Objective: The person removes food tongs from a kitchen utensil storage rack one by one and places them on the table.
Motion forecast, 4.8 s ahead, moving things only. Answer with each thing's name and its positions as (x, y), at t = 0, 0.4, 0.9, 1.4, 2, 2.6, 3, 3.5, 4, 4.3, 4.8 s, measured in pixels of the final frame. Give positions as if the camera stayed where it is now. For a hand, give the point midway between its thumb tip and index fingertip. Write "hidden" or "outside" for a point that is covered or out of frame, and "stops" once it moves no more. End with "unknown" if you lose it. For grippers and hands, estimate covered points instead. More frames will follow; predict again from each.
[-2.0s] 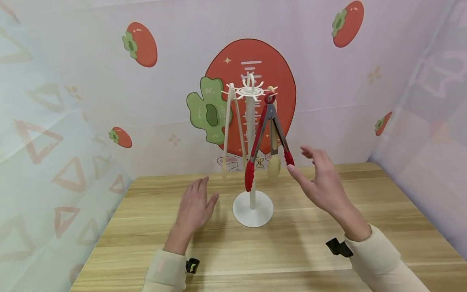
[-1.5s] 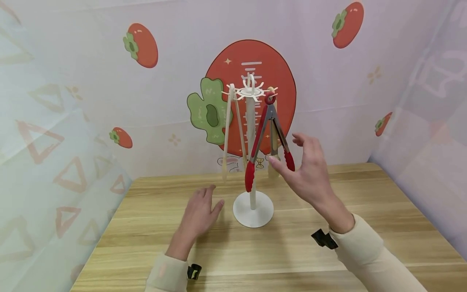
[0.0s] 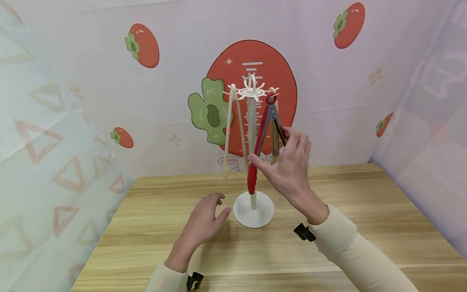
red and steel tongs: (271, 141) (277, 139) (289, 143) (307, 152) (317, 164) (324, 172) (331, 179) (337, 188) (341, 195) (342, 197) (345, 202)
left hand: (223, 205) (220, 202) (216, 192) (216, 179) (215, 163) (216, 156) (217, 152) (217, 149) (218, 144) (219, 142) (220, 140)
right hand: (264, 141) (270, 138) (281, 143) (301, 153) (312, 163) (320, 174) (326, 181) (331, 189) (334, 195) (335, 198) (338, 201)

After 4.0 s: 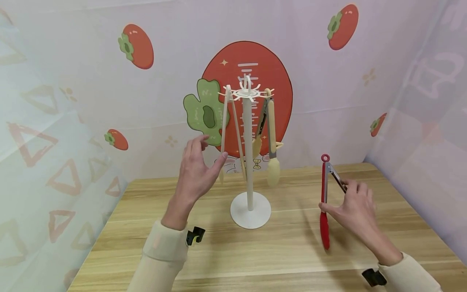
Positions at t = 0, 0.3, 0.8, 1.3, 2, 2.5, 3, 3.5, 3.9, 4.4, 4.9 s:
red and steel tongs: (336, 195) (338, 197) (340, 202) (342, 206) (344, 211) (345, 214) (345, 216) stops
left hand: (214, 146) (215, 143) (215, 142) (217, 140) (218, 138) (220, 138) (221, 139) (222, 137) (225, 134) (230, 130) (233, 128)
right hand: (330, 195) (331, 198) (334, 201) (336, 205) (337, 210) (337, 210) (338, 211) (338, 211) (336, 210) (328, 207) (323, 208)

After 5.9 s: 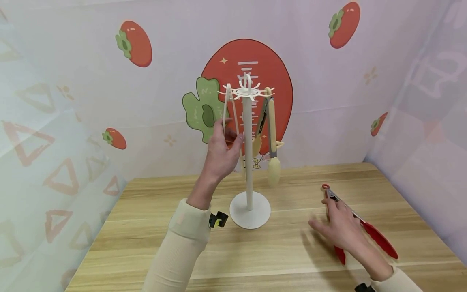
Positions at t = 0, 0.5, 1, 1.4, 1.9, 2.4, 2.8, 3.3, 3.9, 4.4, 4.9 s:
beige plastic tongs: (231, 131) (225, 130) (219, 128) (212, 133) (200, 146) (190, 156) (184, 168) (176, 182) (170, 196) (167, 203) (166, 208)
left hand: (235, 128) (228, 125) (223, 121) (216, 126) (204, 137) (196, 147) (188, 159) (180, 173) (172, 185) (169, 191) (168, 194)
right hand: (314, 211) (312, 212) (308, 213) (304, 212) (301, 210) (299, 209) (298, 209) (299, 209) (297, 209) (293, 204) (291, 195)

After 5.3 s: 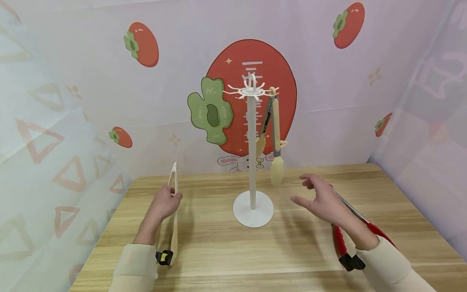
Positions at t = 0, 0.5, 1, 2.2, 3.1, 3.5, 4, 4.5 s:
beige plastic tongs: (170, 208) (169, 212) (169, 216) (167, 226) (168, 231) (168, 232) stops
left hand: (173, 193) (172, 196) (171, 199) (168, 211) (168, 219) stops
right hand: (294, 189) (295, 182) (295, 176) (293, 155) (289, 150) (286, 148) (283, 145) (281, 141)

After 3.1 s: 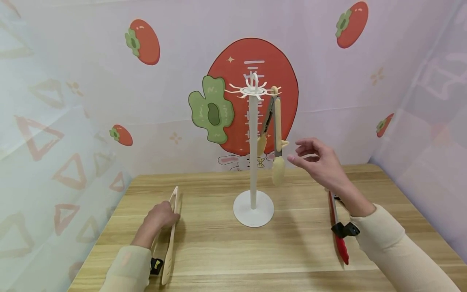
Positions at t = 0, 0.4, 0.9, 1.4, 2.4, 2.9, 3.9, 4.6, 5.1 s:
left hand: (168, 218) (169, 218) (169, 220) (169, 221) (169, 222) (169, 221) (169, 212) (176, 207) (183, 206)
right hand: (290, 150) (288, 148) (284, 145) (283, 141) (277, 135) (275, 132) (268, 128) (263, 129) (263, 128)

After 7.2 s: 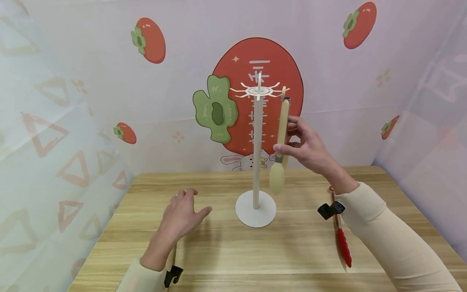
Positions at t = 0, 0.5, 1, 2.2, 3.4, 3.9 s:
cream and steel tongs: (282, 137) (288, 136) (297, 144) (310, 168) (312, 193) (311, 200)
left hand: (198, 202) (203, 198) (205, 195) (209, 192) (215, 189) (218, 191)
right hand: (275, 133) (281, 131) (289, 140) (303, 164) (305, 187) (303, 192)

